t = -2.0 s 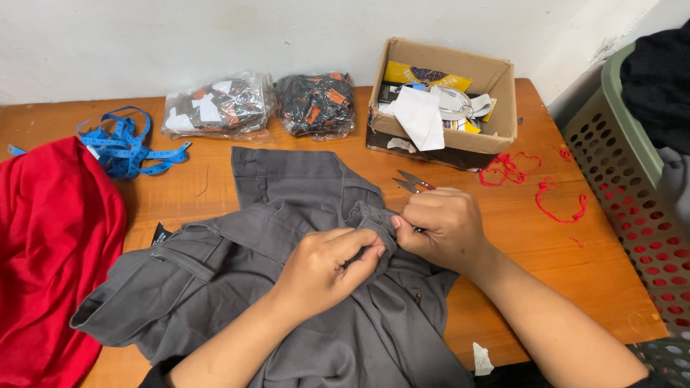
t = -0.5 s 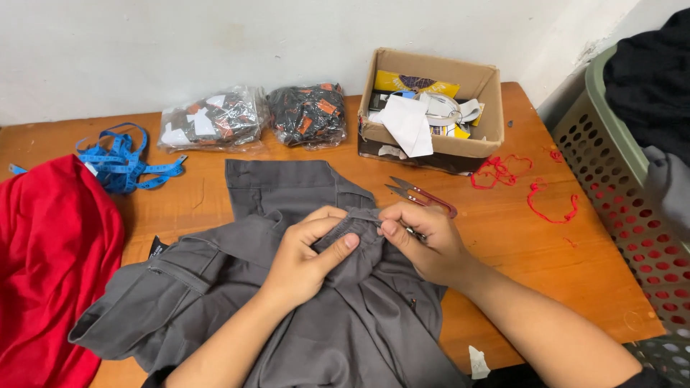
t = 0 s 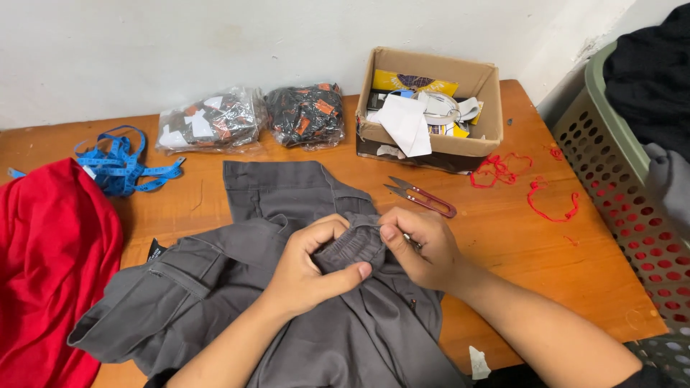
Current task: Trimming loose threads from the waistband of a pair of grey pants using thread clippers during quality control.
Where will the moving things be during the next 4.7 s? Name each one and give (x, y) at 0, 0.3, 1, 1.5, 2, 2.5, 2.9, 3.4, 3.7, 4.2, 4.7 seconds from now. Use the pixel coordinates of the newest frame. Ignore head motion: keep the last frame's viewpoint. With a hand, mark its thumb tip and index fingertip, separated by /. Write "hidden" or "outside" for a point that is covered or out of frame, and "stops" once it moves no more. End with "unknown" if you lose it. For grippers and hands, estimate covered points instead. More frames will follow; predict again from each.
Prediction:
black thread clippers: (413, 241) (419, 276) (404, 289) (420, 251) (417, 280) (419, 240) (438, 274) (416, 279) (412, 272) (413, 279) (420, 261)
left hand: (370, 268)/(351, 263) (349, 236)/(345, 207) (359, 251)/(342, 196) (357, 260)/(354, 213) (343, 236)/(345, 198) (350, 253)/(356, 202) (355, 250)/(366, 216) (348, 240)/(358, 206) (348, 241)/(356, 205) (351, 242)/(359, 209) (354, 244)/(359, 215)
right hand: (383, 223)/(381, 243) (384, 240)/(377, 234) (375, 254)/(369, 246) (382, 238)/(385, 234) (375, 243)/(375, 242) (386, 233)/(382, 241) (404, 238)/(390, 252) (389, 251)/(377, 253) (395, 235)/(386, 249) (395, 256)/(381, 249) (397, 232)/(394, 250)

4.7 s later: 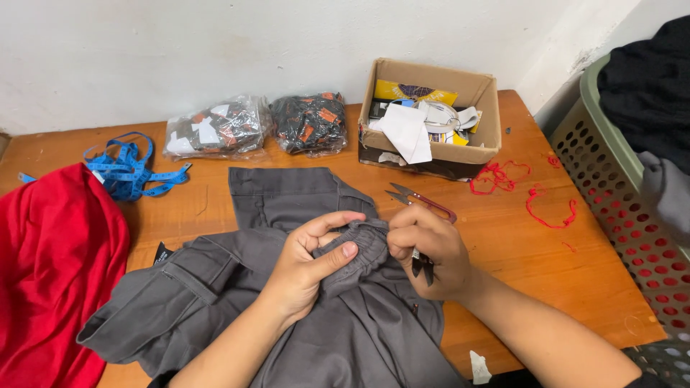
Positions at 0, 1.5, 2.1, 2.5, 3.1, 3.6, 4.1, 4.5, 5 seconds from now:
black thread clippers: (422, 263) hidden hidden (431, 216) (405, 289) (445, 209) (448, 206) (450, 205) (425, 244)
left hand: (357, 247)/(362, 219) (352, 242)/(357, 214) (351, 242)/(356, 214) (354, 253)/(356, 217) (350, 243)/(348, 216) (346, 244)/(332, 245) (346, 286)/(388, 268) (323, 256)/(344, 236) (313, 257)/(330, 254)
right hand: (399, 235)/(396, 253) (393, 258)/(384, 237) (390, 261)/(385, 245) (413, 254)/(397, 207) (381, 274)/(371, 270) (398, 208)/(437, 227) (388, 244)/(425, 243) (416, 203)/(448, 219) (383, 224)/(423, 236)

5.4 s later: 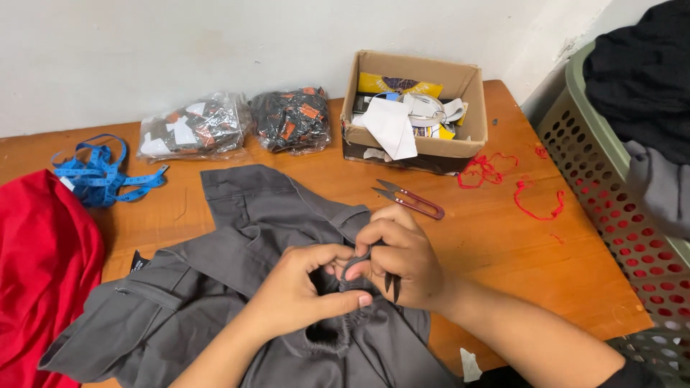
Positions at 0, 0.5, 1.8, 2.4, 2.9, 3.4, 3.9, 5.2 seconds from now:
black thread clippers: (392, 280) hidden (398, 289) (399, 285) (400, 283) (389, 280) hidden (385, 249)
left hand: (366, 298)/(364, 268) (362, 286)/(340, 287) (351, 260)/(353, 260) (350, 262)/(352, 265) (352, 264)/(354, 267) (348, 258)/(350, 263) (354, 266)/(353, 263) (353, 265)/(356, 263)
right hand: (344, 268)/(377, 271) (365, 243)/(403, 258) (368, 262)/(365, 267) (366, 265)/(367, 272) (365, 265)/(365, 271) (362, 259)/(359, 268) (374, 228)/(368, 245) (365, 246)/(367, 244)

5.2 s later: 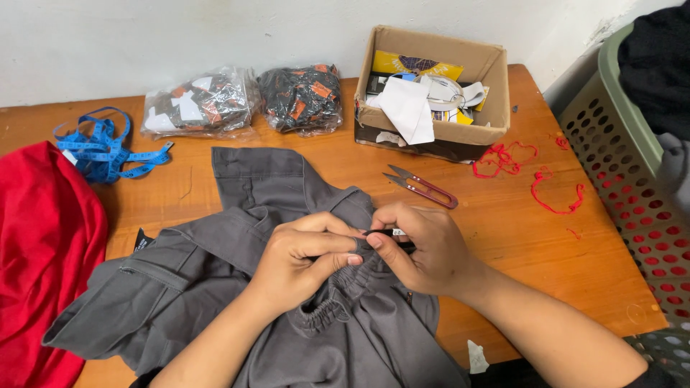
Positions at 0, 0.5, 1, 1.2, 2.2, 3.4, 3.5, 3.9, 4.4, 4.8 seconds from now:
black thread clippers: (394, 237) (393, 239) (400, 233) (395, 236) hidden (406, 250) (399, 251) (395, 266) (404, 259) (396, 256)
right hand: (373, 233)/(375, 231) (372, 234)/(374, 230) (375, 221)/(371, 229) (372, 231)/(371, 229) (370, 238)/(360, 236) (362, 246)/(360, 222) (363, 243)/(360, 232) (367, 245)/(366, 257) (368, 255)/(373, 257) (364, 241)/(362, 240)

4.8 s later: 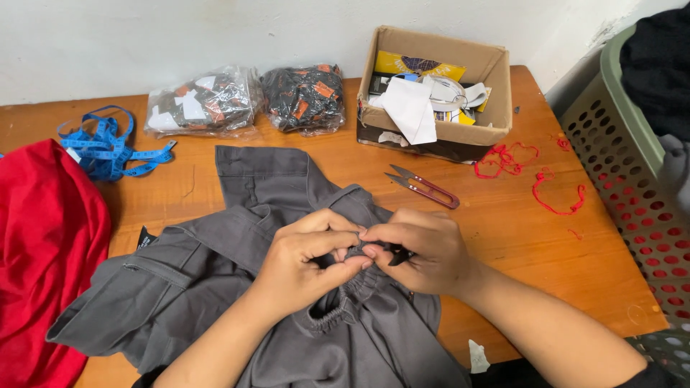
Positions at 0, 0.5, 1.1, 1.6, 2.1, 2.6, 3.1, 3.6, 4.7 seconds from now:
black thread clippers: (399, 254) (401, 254) (413, 220) (396, 212) (392, 219) (394, 218) (395, 219) (394, 222) (401, 240)
left hand: (367, 258)/(364, 246) (365, 254)/(362, 243) (352, 250)/(352, 236) (353, 260)/(360, 241) (356, 261)/(363, 239) (355, 261)/(364, 240) (355, 259)/(362, 238) (355, 258)/(362, 237) (359, 267)/(366, 243)
right hand: (366, 240)/(365, 238) (378, 238)/(369, 241) (422, 245)/(381, 210) (383, 236)/(361, 226) (374, 237)/(359, 235) (373, 228)/(362, 236) (373, 228)/(365, 231) (372, 233)/(364, 234) (367, 250)/(364, 231)

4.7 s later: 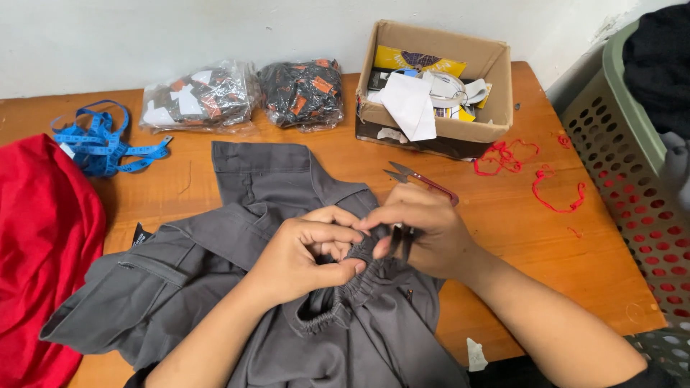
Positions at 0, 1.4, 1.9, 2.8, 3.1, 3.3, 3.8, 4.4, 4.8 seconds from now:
black thread clippers: (401, 239) (408, 260) (412, 251) (410, 262) (415, 215) (402, 208) (412, 229) stops
left hand: (358, 266)/(365, 241) (360, 263)/(359, 242) (356, 251)/(355, 237) (363, 252)/(367, 240) (361, 249)/(365, 238) (354, 244)/(357, 229) stops
right hand: (366, 249)/(363, 229) (372, 231)/(369, 235) (374, 226)/(373, 231) (372, 231)/(371, 237) (375, 230)/(386, 206) (413, 219)/(375, 201) (377, 215)/(364, 213) (373, 216)/(362, 213) (371, 214)/(363, 214)

